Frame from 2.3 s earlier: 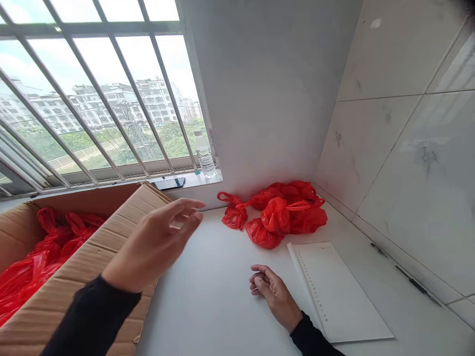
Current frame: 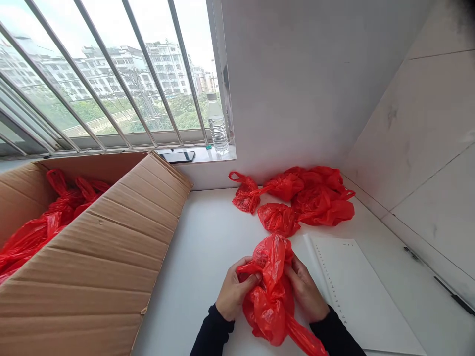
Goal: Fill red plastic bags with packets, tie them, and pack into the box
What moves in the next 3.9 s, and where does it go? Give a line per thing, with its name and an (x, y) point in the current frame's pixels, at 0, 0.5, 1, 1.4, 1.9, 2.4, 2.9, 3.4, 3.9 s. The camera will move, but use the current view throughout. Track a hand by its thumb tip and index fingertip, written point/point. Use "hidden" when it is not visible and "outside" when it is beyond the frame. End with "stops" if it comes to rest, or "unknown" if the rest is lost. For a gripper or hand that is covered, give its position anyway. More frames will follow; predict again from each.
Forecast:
large knotted red plastic bag: (270, 290) (267, 285) (268, 290) (267, 288) (266, 294) (279, 269) (270, 265) (264, 266) (268, 263)
left hand: (262, 275)/(262, 263) (251, 261)/(258, 262) (263, 273)/(263, 261) (257, 266)/(264, 265) (269, 277)/(267, 267) (263, 278)/(270, 260) (258, 270)/(259, 253) (251, 262)/(249, 246) (259, 275)/(253, 244)
right hand: (281, 260)/(274, 249) (279, 261)/(272, 256) (276, 268)/(270, 263) (279, 263)/(272, 258) (269, 279)/(269, 274) (287, 266)/(285, 251) (279, 269)/(277, 250) (275, 275)/(273, 254) (283, 269)/(282, 241)

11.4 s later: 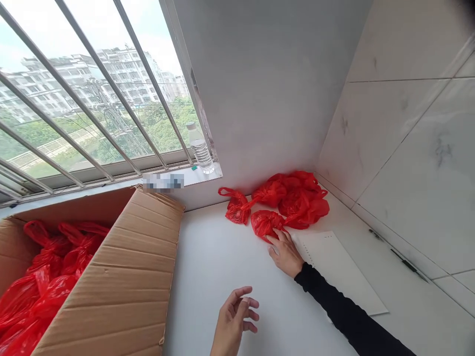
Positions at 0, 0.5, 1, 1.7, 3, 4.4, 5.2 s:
red plastic bag of packets: (267, 224) (257, 293) (253, 292) (251, 288) (246, 307) (262, 318) (263, 309)
left hand: (249, 293)/(252, 291) (246, 288)/(243, 274) (222, 293)/(224, 293) (219, 289)/(219, 286) (210, 313)/(216, 311) (230, 329)/(237, 320) (212, 345)/(221, 350)
right hand: (271, 247)/(265, 237) (270, 278)/(265, 275) (281, 271)/(280, 273) (285, 269)/(285, 262) (262, 319)/(256, 325) (296, 323)/(302, 336) (314, 279)/(315, 279)

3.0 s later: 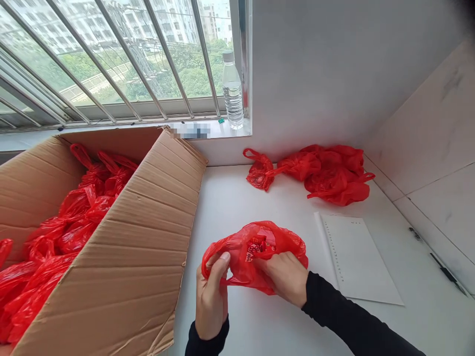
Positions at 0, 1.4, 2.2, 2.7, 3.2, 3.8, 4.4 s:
red plastic bag of packets: (258, 257) (272, 270) (283, 266) (260, 303) (275, 295) (274, 287) (286, 293)
left hand: (228, 254)/(233, 253) (248, 272)/(255, 266) (234, 281)/(242, 288) (289, 274)/(285, 260) (291, 286)/(281, 258) (272, 247)/(281, 270) (267, 267)/(284, 254)
right hand: (268, 269)/(262, 272) (305, 281)/(307, 292) (353, 253)/(353, 253) unknown

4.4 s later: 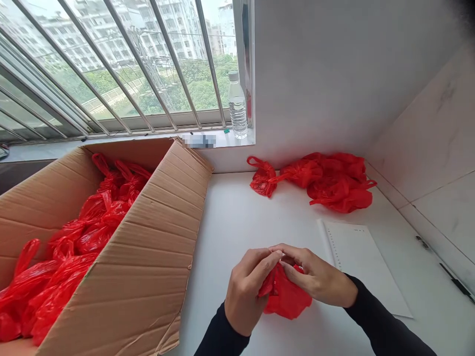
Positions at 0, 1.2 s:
red plastic bag of packets: (286, 292) (277, 286)
left hand: (269, 269)/(285, 256) (268, 285)/(269, 260)
right hand: (280, 261)/(270, 265) (278, 277)/(271, 258)

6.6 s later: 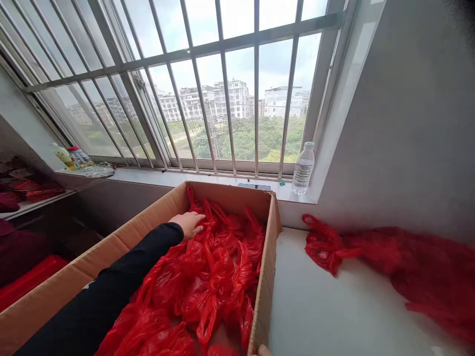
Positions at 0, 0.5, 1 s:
small red plastic bag: (324, 247) (324, 247) (325, 260)

